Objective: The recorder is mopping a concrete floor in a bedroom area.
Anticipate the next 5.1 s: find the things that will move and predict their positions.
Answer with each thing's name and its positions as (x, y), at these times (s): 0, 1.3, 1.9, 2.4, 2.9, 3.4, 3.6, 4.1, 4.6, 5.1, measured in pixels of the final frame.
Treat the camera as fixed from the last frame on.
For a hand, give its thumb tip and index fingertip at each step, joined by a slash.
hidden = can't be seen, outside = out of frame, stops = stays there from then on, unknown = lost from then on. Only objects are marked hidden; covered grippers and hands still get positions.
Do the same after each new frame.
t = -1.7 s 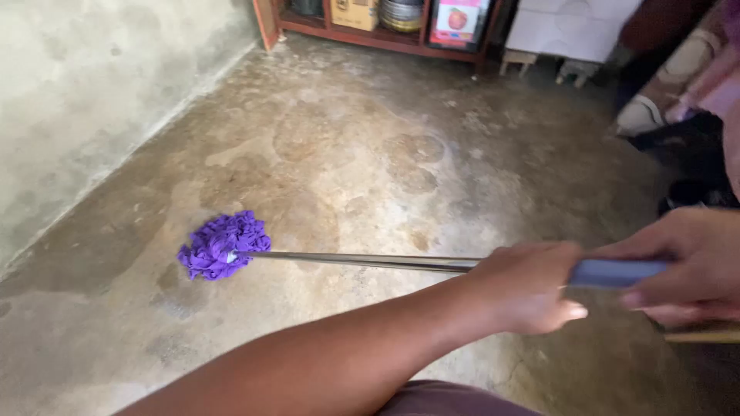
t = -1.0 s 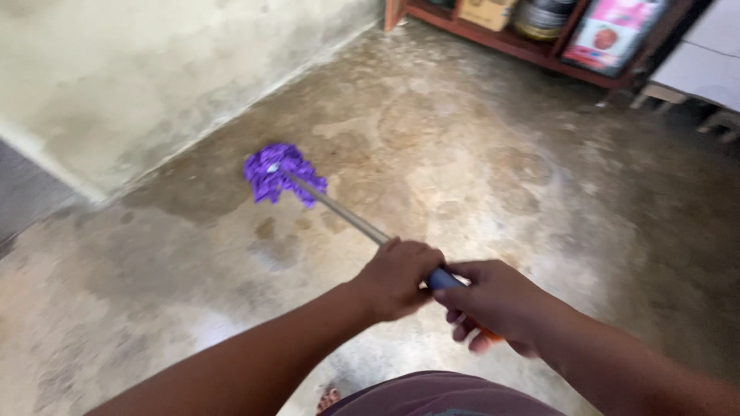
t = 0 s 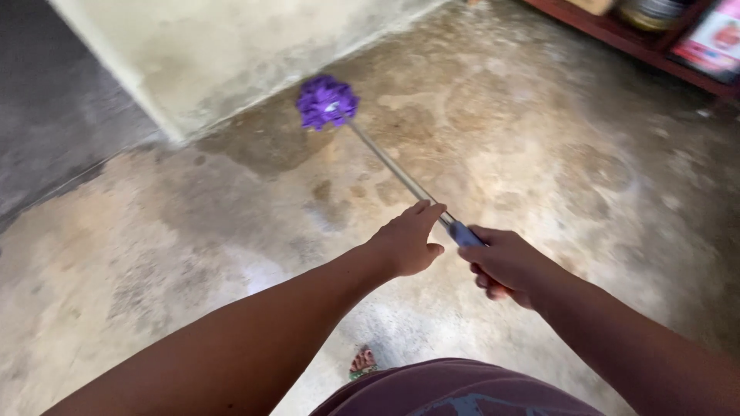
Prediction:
purple mop with metal handle: (331, 105) (475, 212) (356, 104) (363, 108) (488, 197) (566, 312) (567, 303) (502, 149) (460, 57) (480, 86)
left hand: (440, 249)/(441, 205) outside/(641, 413) (448, 234)/(452, 201) (460, 239)/(459, 200) outside outside outside (523, 357)/(559, 327) (476, 174)/(491, 140) (472, 254)/(516, 235)
right hand: (459, 249)/(455, 235) outside (450, 221)/(443, 224) (475, 242)/(472, 222) outside outside outside (543, 326)/(531, 344) (478, 153)/(471, 161) (483, 259)/(478, 266)

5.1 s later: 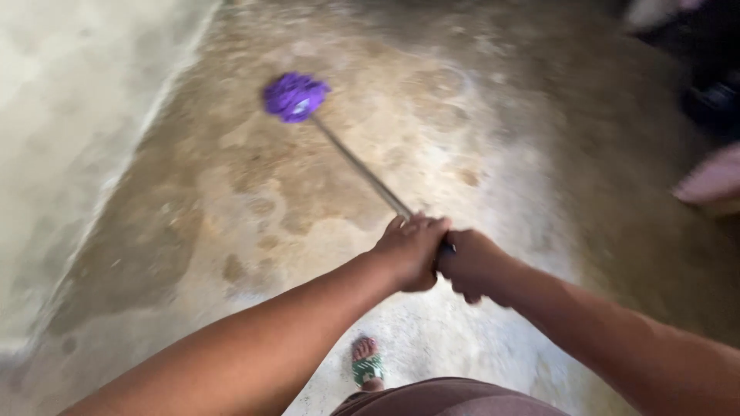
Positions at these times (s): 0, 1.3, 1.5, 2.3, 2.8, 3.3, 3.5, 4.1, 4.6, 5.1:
purple mop with metal handle: (297, 101) (375, 160) (303, 115) (226, 49) (321, 94) (445, 183) (454, 187) (373, 58) (332, 15) (349, 24)
left hand: (426, 262)/(447, 214) (568, 333)/(563, 303) (455, 255)/(455, 235) (354, 147)/(351, 102) (504, 229)/(500, 200) outside outside (452, 234)/(466, 189) (381, 130)/(376, 81) (432, 169)/(443, 124)
right hand: (439, 261)/(440, 268) (578, 312)/(570, 317) (455, 236)/(449, 248) (344, 121)/(355, 133) (544, 226)/(537, 223) outside outside (469, 205)/(451, 217) (401, 72)/(396, 85) (462, 147)/(457, 156)

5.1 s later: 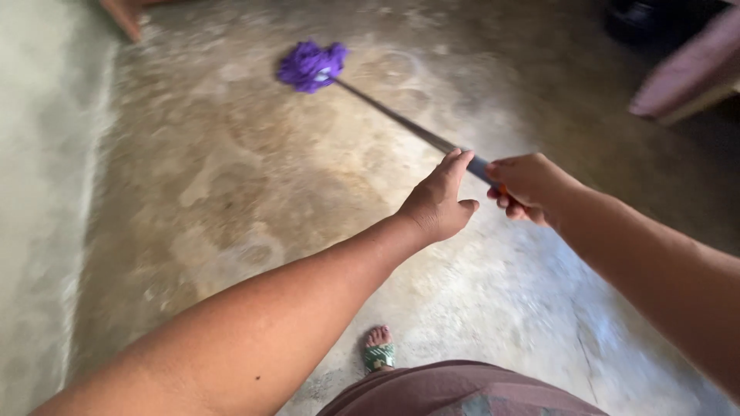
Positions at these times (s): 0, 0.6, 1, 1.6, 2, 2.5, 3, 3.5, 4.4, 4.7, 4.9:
purple mop with metal handle: (314, 69) (481, 177) (534, 239) (441, 121) (346, 34) (340, 30) (419, 80) (518, 188) (470, 88) (422, 36) (413, 32)
left hand: (473, 204)/(464, 149) outside outside (587, 330)/(614, 310) (450, 164)/(465, 111) (437, 140)/(443, 109) (591, 253)/(610, 208) outside (562, 258)/(575, 231) (500, 173)/(495, 110) (487, 121)/(476, 81)
right hand: (490, 165)/(483, 174) outside outside (618, 301)/(595, 317) (459, 131)/(450, 150) (445, 86)/(441, 107) (643, 232)/(629, 236) outside (577, 232)/(568, 248) (492, 116)/(491, 131) (468, 95)/(463, 105)

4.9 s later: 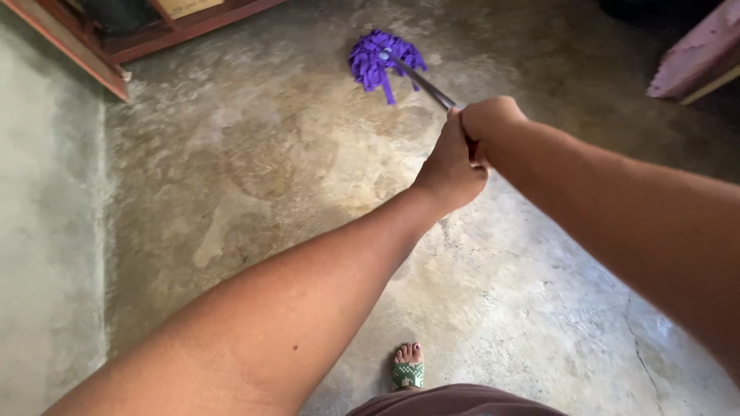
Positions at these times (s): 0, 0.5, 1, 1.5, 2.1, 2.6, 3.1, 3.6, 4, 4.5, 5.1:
purple mop with metal handle: (384, 58) (384, 64) (520, 159) (570, 277) (492, 168) (388, 71) (374, 65) (455, 131) (465, 240) (382, 170) (223, 74)
left hand: (487, 155)/(468, 107) (511, 219)/(499, 163) outside outside outside/(715, 393) (495, 214)/(517, 153) (456, 196)/(480, 167) outside/(663, 360) outside (638, 292)/(636, 259) (389, 149)/(383, 120)
right hand: (462, 119)/(458, 131) (484, 190)/(483, 212) outside outside (703, 405)/outside (495, 176)/(495, 190) (465, 200)/(459, 189) outside/(683, 383) outside (677, 308)/(654, 286) (362, 126)/(378, 140)

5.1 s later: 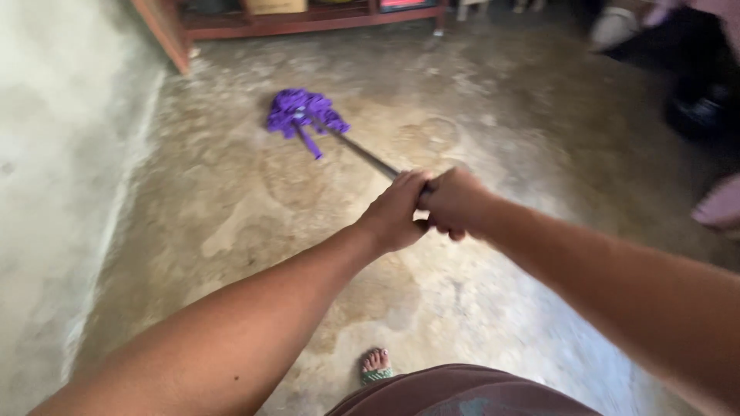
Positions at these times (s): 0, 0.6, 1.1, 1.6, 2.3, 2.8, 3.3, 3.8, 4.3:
purple mop with metal handle: (302, 114) (263, 95) (318, 112) (416, 170) (311, 86) (210, 55) (193, 59) (271, 74) (352, 135)
left hand: (434, 228)/(437, 198) (356, 196)/(363, 152) (507, 261)/(499, 226) outside (455, 181)/(459, 155) (339, 129)/(317, 85) (310, 146)/(309, 106) (484, 200)/(465, 173) (718, 194)/(690, 175)
right hand: (416, 200)/(427, 217) (361, 175)/(369, 183) (522, 265)/(499, 232) outside (466, 169)/(456, 166) (324, 111)/(328, 119) (316, 141)/(322, 145) (488, 191)/(473, 182) outside/(718, 181)

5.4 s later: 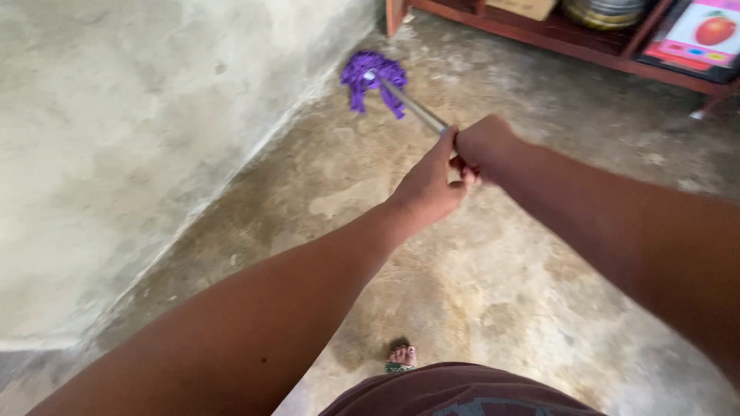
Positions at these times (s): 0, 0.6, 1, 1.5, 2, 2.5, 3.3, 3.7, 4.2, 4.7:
purple mop with metal handle: (372, 77) (375, 78) (433, 127) (506, 266) (463, 210) (351, 98) (354, 100) (445, 197) (587, 344) (630, 249)
left hand: (470, 182)/(459, 128) (451, 204)/(464, 161) (572, 327)/(599, 304) outside outside (457, 207)/(459, 202) (473, 225)/(480, 207) outside outside outside
right hand: (453, 135)/(455, 152) (446, 221)/(453, 220) (595, 352)/(598, 345) outside outside (454, 203)/(458, 213) (499, 231)/(495, 245) outside outside outside

